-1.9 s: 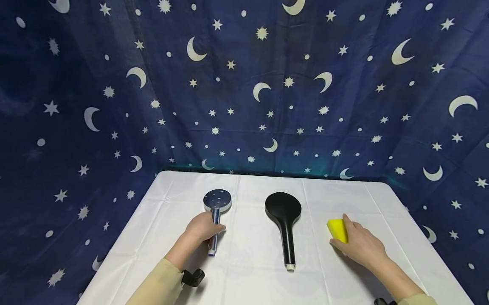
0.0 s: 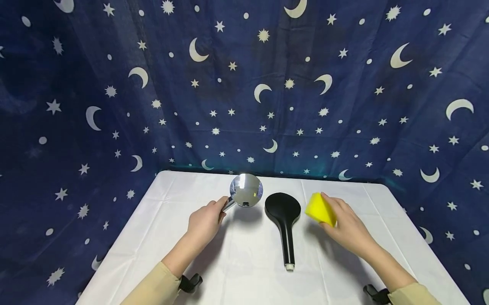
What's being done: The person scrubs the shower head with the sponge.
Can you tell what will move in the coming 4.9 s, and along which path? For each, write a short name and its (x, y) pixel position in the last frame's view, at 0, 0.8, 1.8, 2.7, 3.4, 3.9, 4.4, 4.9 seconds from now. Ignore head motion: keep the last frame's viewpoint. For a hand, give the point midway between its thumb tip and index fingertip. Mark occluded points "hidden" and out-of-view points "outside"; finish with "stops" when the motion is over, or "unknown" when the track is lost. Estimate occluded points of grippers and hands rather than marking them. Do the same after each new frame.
chrome shower head: (237, 197) (257, 199) (265, 196) (263, 196) (256, 190) (254, 186) (259, 207) (263, 204)
yellow sponge: (321, 209) (282, 189) (285, 177) (276, 182) (279, 182) (263, 193) (265, 192) (270, 190)
left hand: (228, 209) (249, 215) (256, 203) (257, 204) (253, 203) (255, 203) (260, 211) (260, 212)
right hand: (324, 209) (285, 189) (286, 179) (277, 185) (281, 184) (266, 197) (269, 196) (275, 192)

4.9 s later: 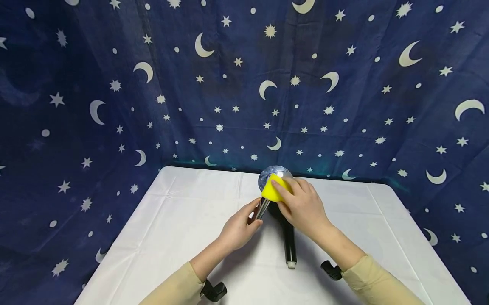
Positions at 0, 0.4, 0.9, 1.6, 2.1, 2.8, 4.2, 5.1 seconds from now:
chrome shower head: (266, 202) (270, 197) (267, 195) (265, 195) (262, 197) (264, 195) (255, 191) (257, 209)
yellow sponge: (274, 188) (281, 178) (284, 167) (270, 173) (263, 174) (266, 165) (267, 173) (257, 192)
left hand: (264, 210) (265, 211) (265, 211) (265, 208) (264, 205) (264, 206) (257, 202) (263, 215)
right hand: (279, 190) (283, 183) (284, 171) (272, 177) (265, 178) (268, 169) (270, 179) (258, 200)

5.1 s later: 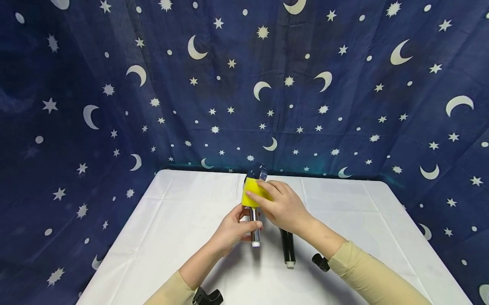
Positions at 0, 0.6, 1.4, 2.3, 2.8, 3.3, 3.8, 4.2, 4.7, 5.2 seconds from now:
chrome shower head: (254, 209) (253, 197) (252, 195) (255, 195) (251, 195) (249, 206) (251, 193) (249, 208) (251, 198) (256, 196)
yellow sponge: (254, 192) (260, 179) (260, 177) (271, 163) (260, 180) (254, 190) (266, 166) (253, 190) (257, 181) (271, 167)
right hand: (255, 201) (263, 184) (262, 184) (273, 165) (262, 188) (256, 195) (269, 171) (255, 199) (262, 186) (275, 170)

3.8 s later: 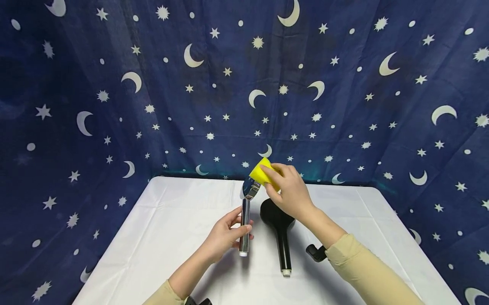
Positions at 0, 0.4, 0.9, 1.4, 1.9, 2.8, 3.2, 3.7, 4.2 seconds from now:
chrome shower head: (247, 199) (245, 214) (247, 204) (252, 202) (250, 201) (250, 200) (253, 203) (251, 202) (246, 205)
yellow sponge: (262, 172) (249, 196) (254, 187) (267, 173) (264, 172) (260, 179) (271, 169) (270, 169) (253, 189)
right hand: (265, 177) (251, 205) (258, 192) (271, 176) (268, 178) (264, 184) (275, 167) (273, 170) (257, 196)

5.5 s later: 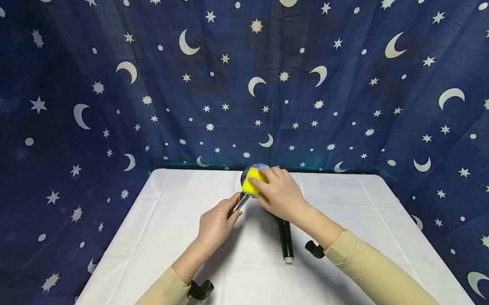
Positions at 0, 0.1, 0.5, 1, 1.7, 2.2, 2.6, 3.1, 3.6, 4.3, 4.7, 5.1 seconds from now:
chrome shower head: (245, 195) (248, 191) (248, 192) (255, 188) (255, 186) (251, 182) (259, 167) (250, 181) (244, 176) (251, 164) (254, 169) (248, 180)
yellow sponge: (253, 180) (264, 167) (250, 175) (266, 161) (267, 163) (272, 166) (249, 184) (264, 170) (268, 166) (246, 180) (249, 184) (251, 199)
left hand: (243, 204) (243, 204) (246, 199) (238, 193) (236, 190) (236, 189) (237, 190) (240, 191) (239, 190) (252, 198) stops
right hand: (258, 184) (267, 173) (253, 180) (269, 165) (272, 163) (277, 165) (254, 187) (265, 175) (269, 171) (248, 189) (252, 191) (254, 202)

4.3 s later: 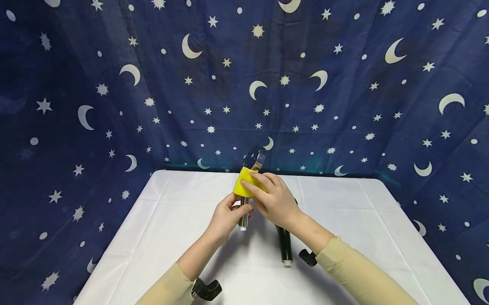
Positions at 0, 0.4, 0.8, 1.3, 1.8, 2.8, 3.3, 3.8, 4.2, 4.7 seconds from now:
chrome shower head: (251, 166) (253, 171) (248, 182) (241, 183) (245, 186) (250, 191) (250, 193) (245, 202) (250, 194) (248, 196)
yellow sponge: (246, 182) (249, 186) (250, 201) (248, 206) (251, 203) (257, 168) (262, 160) (247, 187) (257, 174) (260, 175)
left hand: (251, 200) (253, 205) (251, 203) (244, 200) (248, 205) (253, 210) (251, 212) (248, 209) stops
right hand: (248, 191) (252, 193) (254, 204) (252, 211) (256, 208) (256, 175) (264, 165) (249, 193) (260, 178) (264, 182)

